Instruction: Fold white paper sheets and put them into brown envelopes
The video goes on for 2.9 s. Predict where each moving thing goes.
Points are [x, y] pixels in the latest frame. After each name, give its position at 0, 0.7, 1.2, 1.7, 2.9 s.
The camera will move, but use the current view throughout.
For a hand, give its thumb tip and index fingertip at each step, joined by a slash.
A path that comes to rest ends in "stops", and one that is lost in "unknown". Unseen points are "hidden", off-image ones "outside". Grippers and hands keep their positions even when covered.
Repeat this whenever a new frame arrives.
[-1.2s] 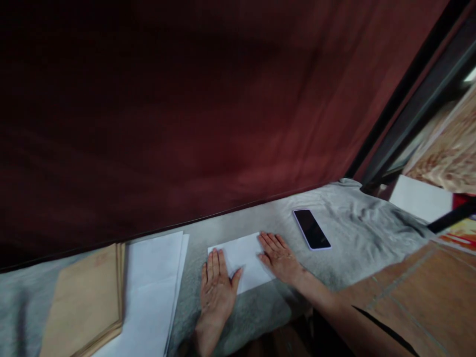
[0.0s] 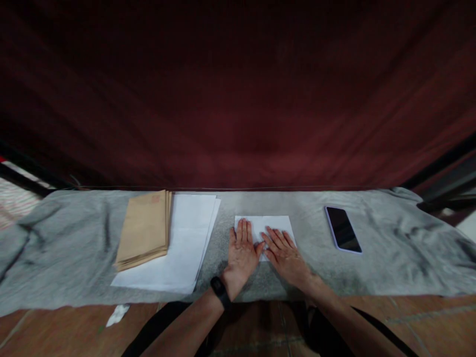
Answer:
left hand: [261, 242]/[250, 223] [260, 240]/[248, 222] [271, 245]/[263, 224] [267, 249]/[254, 228] [255, 242]/[252, 227]
right hand: [269, 250]/[263, 234] [292, 233]/[291, 223] [291, 232]/[287, 234] [292, 232]/[288, 234] [289, 235]/[283, 233]

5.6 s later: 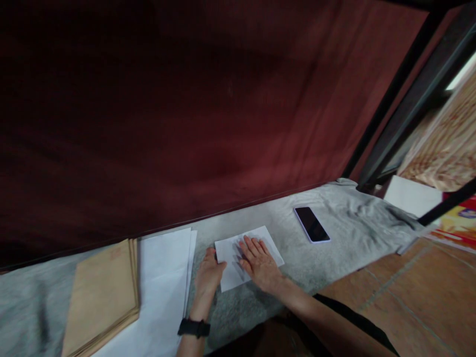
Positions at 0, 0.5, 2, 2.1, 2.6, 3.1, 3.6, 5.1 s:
folded white paper sheet: [248, 257] [249, 256] [248, 254] [249, 249] [253, 239] [251, 248] [250, 260] [253, 260]
left hand: [221, 262]/[218, 253] [236, 248]/[230, 238] [222, 259]/[214, 244] [219, 248]/[216, 241] [237, 251]/[233, 244] unknown
right hand: [244, 260]/[242, 242] [248, 257]/[244, 244] [241, 289]/[239, 256] [248, 267]/[242, 247] [271, 231]/[257, 229] [266, 235]/[261, 230] [254, 255]/[247, 238] [265, 300]/[258, 258]

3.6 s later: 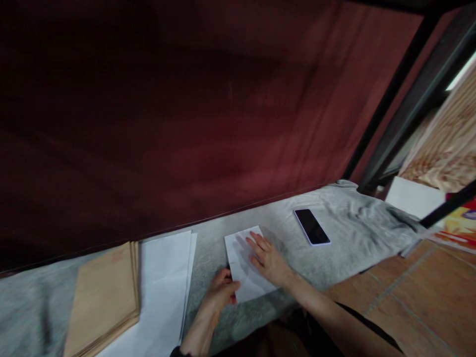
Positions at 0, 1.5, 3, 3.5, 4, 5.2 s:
left hand: [240, 283]/[237, 278] [250, 269]/[242, 252] [259, 292]/[260, 269] [256, 292]/[260, 270] [245, 290]/[256, 274] [256, 302]/[253, 270]
right hand: [254, 258]/[247, 241] [265, 304]/[258, 261] [251, 253]/[246, 241] [257, 237]/[254, 225] [282, 285]/[266, 268] [276, 285]/[260, 272]

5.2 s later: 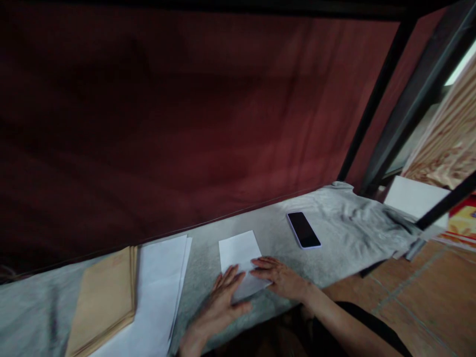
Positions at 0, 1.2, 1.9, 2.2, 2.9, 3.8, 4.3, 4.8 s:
folded white paper sheet: [244, 264] [243, 267] [244, 268] [245, 266] [243, 264] [234, 247] [238, 253] [241, 266]
left hand: [244, 305]/[243, 274] [230, 307]/[242, 281] [242, 307]/[246, 285] [243, 304]/[248, 283] [231, 302]/[244, 282] [215, 259]/[220, 258] [218, 264]/[217, 259] [218, 265]/[210, 252]
right hand: [265, 289]/[250, 276] [244, 272]/[237, 258] [245, 253]/[243, 239] [249, 251]/[248, 236] [254, 259]/[248, 245] [263, 234]/[264, 230] [260, 240]/[257, 239] [265, 245]/[260, 233]

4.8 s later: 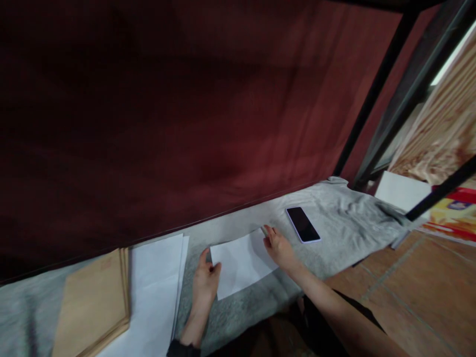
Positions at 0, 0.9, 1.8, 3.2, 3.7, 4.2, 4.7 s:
folded white paper sheet: [242, 263] [241, 263] [245, 262] [238, 256] [230, 239] [234, 253] [208, 245]
left hand: [218, 264]/[209, 250] [218, 266]/[219, 256] [217, 271]/[220, 256] [217, 262]/[215, 263] [224, 263]/[218, 259] [217, 257]/[217, 254] [210, 257]/[212, 246]
right hand: [266, 240]/[261, 229] [252, 257]/[251, 241] [241, 273]/[237, 256] [264, 237]/[262, 230] [251, 243]/[249, 240] [251, 247]/[251, 245] [250, 240]/[246, 239]

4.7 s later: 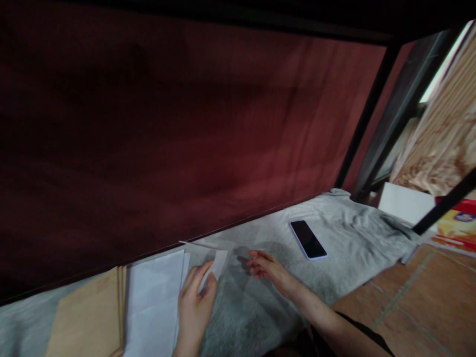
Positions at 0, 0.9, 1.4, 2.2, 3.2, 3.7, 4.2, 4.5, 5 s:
folded white paper sheet: [212, 263] [246, 269] [247, 279] [247, 278] [243, 269] stops
left hand: [214, 276]/[215, 265] [248, 307]/[263, 281] [254, 315]/[267, 301] [232, 312]/[241, 308] [232, 280]/[229, 272] [226, 279]/[224, 264] [226, 277]/[226, 266] [224, 278]/[226, 266] [249, 279]/[248, 260]
right hand: [254, 256]/[250, 255] [258, 257]/[255, 255] [255, 264]/[255, 247] [274, 318]/[260, 305] [260, 264]/[260, 266] [260, 259]/[260, 253] [242, 283]/[238, 266] [243, 281]/[240, 264] [251, 281]/[244, 263]

